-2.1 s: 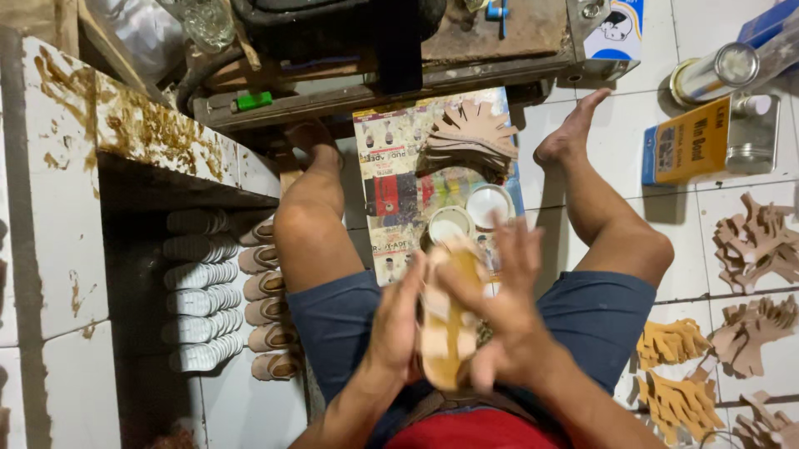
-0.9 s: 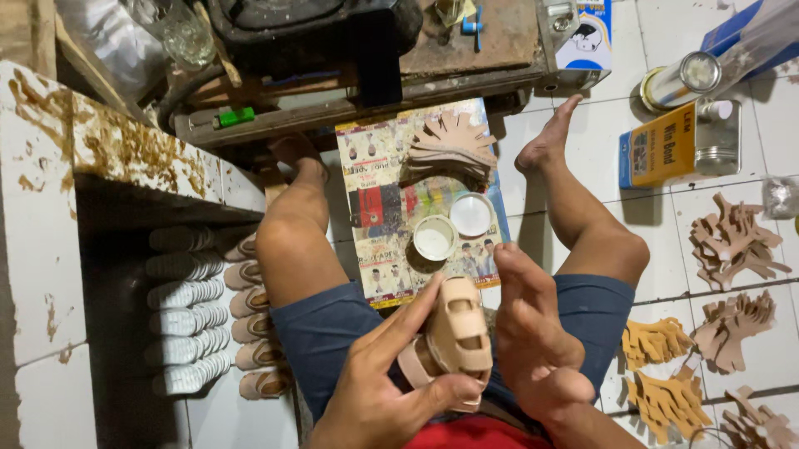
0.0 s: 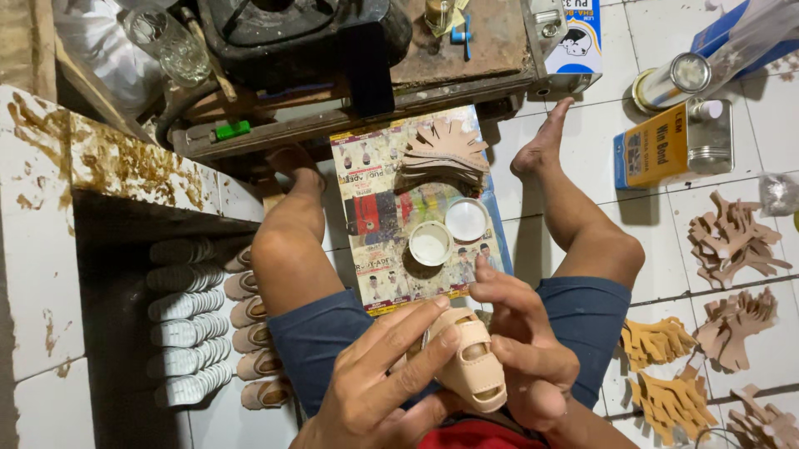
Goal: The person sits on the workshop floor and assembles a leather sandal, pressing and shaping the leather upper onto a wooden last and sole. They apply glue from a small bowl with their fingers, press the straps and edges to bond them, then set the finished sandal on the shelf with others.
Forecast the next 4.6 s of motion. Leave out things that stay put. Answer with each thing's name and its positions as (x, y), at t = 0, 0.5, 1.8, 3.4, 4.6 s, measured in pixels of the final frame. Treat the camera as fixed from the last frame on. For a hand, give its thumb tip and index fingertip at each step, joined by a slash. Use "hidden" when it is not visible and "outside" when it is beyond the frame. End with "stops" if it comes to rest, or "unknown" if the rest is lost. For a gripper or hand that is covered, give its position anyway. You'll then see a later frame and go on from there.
beige leather sandal on a wooden last: (462, 359) (460, 357) (298, 368) outside hidden
beige leather sandal on a wooden last: (265, 395) (265, 395) hidden hidden (241, 376)
left hand: (439, 389)/(452, 329) (458, 391)/(475, 381) (205, 415)/(255, 353) unknown
right hand: (567, 404)/(497, 348) (585, 389)/(484, 350) (380, 439)/(348, 321) outside (536, 280)/(552, 244)

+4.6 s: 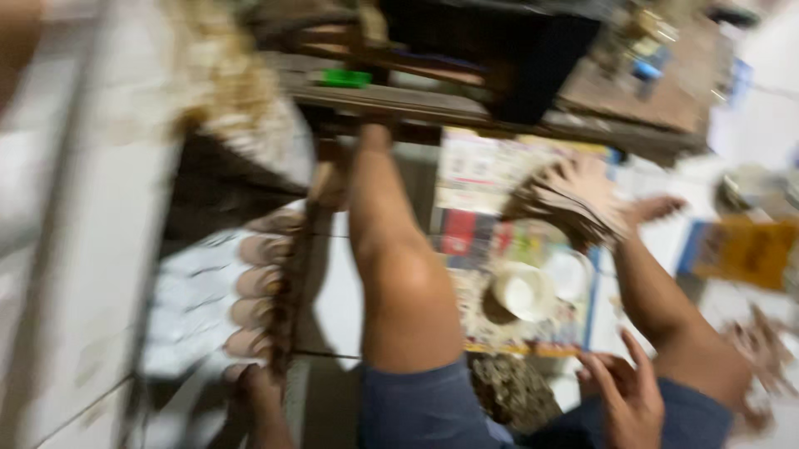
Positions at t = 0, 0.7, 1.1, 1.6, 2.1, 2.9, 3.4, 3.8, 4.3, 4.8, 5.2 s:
beige leather sandal on a wooden last: (247, 375) (245, 282) outside outside outside outside outside outside outside outside outside
left hand: (332, 129)/(317, 151) (211, 297)/(251, 248) outside outside outside outside outside outside outside outside outside
right hand: (592, 358)/(618, 325) (495, 313)/(507, 283) outside/(605, 390) outside outside outside/(646, 440) outside outside outside outside outside

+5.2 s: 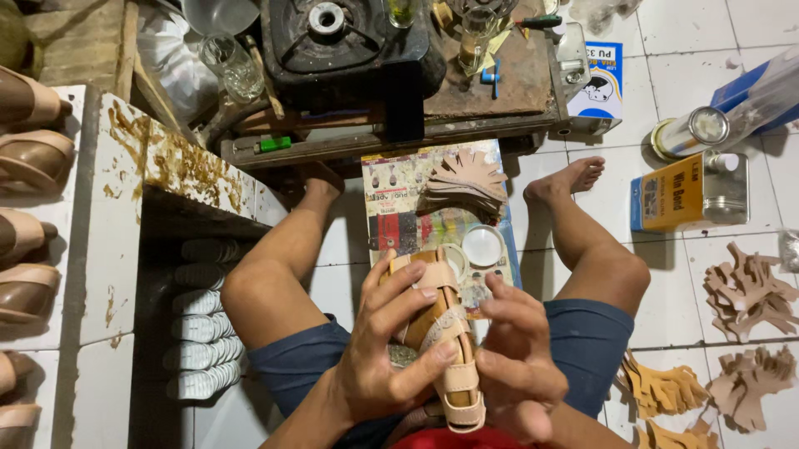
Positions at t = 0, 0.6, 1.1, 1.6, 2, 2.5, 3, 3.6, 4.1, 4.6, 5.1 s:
beige leather sandal on a wooden last: (439, 337) (430, 362) (435, 356) (430, 331) (372, 292) (417, 282) (406, 203) (407, 190) (395, 205) stops
left hand: (456, 354)/(449, 350) (444, 411)/(439, 374) (462, 398)/(456, 404) (450, 358)/(431, 334) (330, 283)/(380, 261) (393, 260)/(442, 250) (435, 300)/(432, 280) (387, 298)/(384, 278) (397, 311)/(351, 267) (446, 391)/(392, 291) (278, 330)/(266, 337)
right hand: (551, 411)/(480, 351) (498, 340)/(465, 294) (526, 404)/(455, 348) (522, 406)/(476, 360) (470, 330)/(497, 262) (415, 345)/(453, 242) (399, 233)/(421, 153) (404, 220)/(408, 147) (418, 277)/(429, 216) (433, 235)/(454, 175) (591, 269)/(622, 237)

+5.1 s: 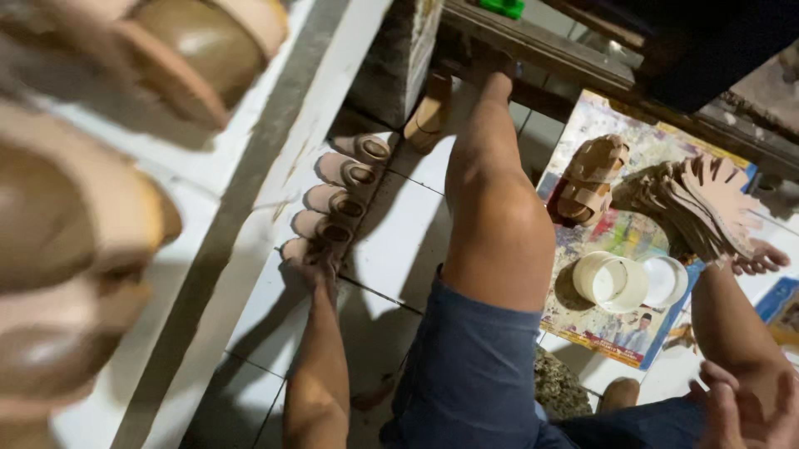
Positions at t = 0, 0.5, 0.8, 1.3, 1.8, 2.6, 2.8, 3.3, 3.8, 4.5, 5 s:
beige leather sandal on a wooden last: (307, 256) (345, 240) (396, 235) (444, 306) (550, 416) (554, 442) (569, 446) (568, 441) outside outside (567, 443)
left hand: (327, 222)/(308, 219) (352, 271)/(314, 220) (379, 279)/(376, 206) (424, 322)/(461, 264) outside outside outside outside outside outside outside
right hand: (726, 374)/(792, 366) (654, 338)/(697, 313) (606, 329)/(626, 297) (553, 297)/(574, 269) outside/(637, 448) outside outside outside outside outside outside

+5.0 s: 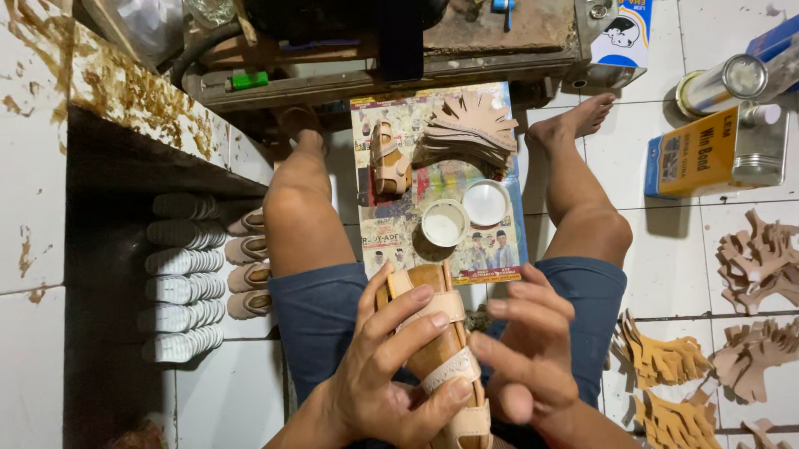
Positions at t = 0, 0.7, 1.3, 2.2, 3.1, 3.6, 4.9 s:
beige leather sandal on a wooden last: (437, 352) (439, 342) (387, 310) (428, 316) (456, 331) (461, 338) (426, 335)
left hand: (463, 388)/(450, 344) (458, 367)/(437, 319) (412, 328)/(388, 315) (444, 330)/(442, 313) (463, 357)/(450, 288) (473, 386)/(457, 286) (430, 333)/(443, 295)
right hand: (529, 425)/(474, 347) (537, 424)/(468, 349) (443, 266)/(447, 239) (539, 382)/(474, 323) (535, 389)/(478, 325) (524, 367)/(475, 311) (490, 301)/(466, 277)

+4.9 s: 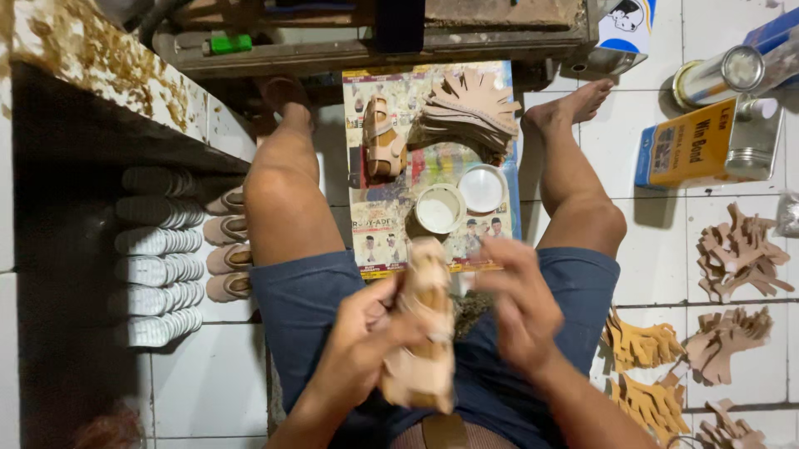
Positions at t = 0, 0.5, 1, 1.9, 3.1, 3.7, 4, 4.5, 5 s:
beige leather sandal on a wooden last: (421, 327) (395, 318) (446, 338) (455, 326) (448, 306) (457, 319) (455, 310) (460, 324) (466, 343)
left hand: (426, 327)/(438, 285) (391, 323)/(393, 256) (456, 342)/(444, 256) (463, 308)/(456, 254) (450, 269)/(463, 253) (448, 270)/(482, 287) (439, 268)/(476, 275) (470, 314)/(445, 242) (477, 339)/(449, 257)
right hand: (488, 293)/(462, 268) (460, 239)/(469, 238) (521, 323)/(470, 273) (523, 374)/(480, 316) (529, 389)/(480, 323) (529, 427)/(478, 352) outside/(480, 364) (548, 438)/(497, 342) (553, 434)/(493, 343)

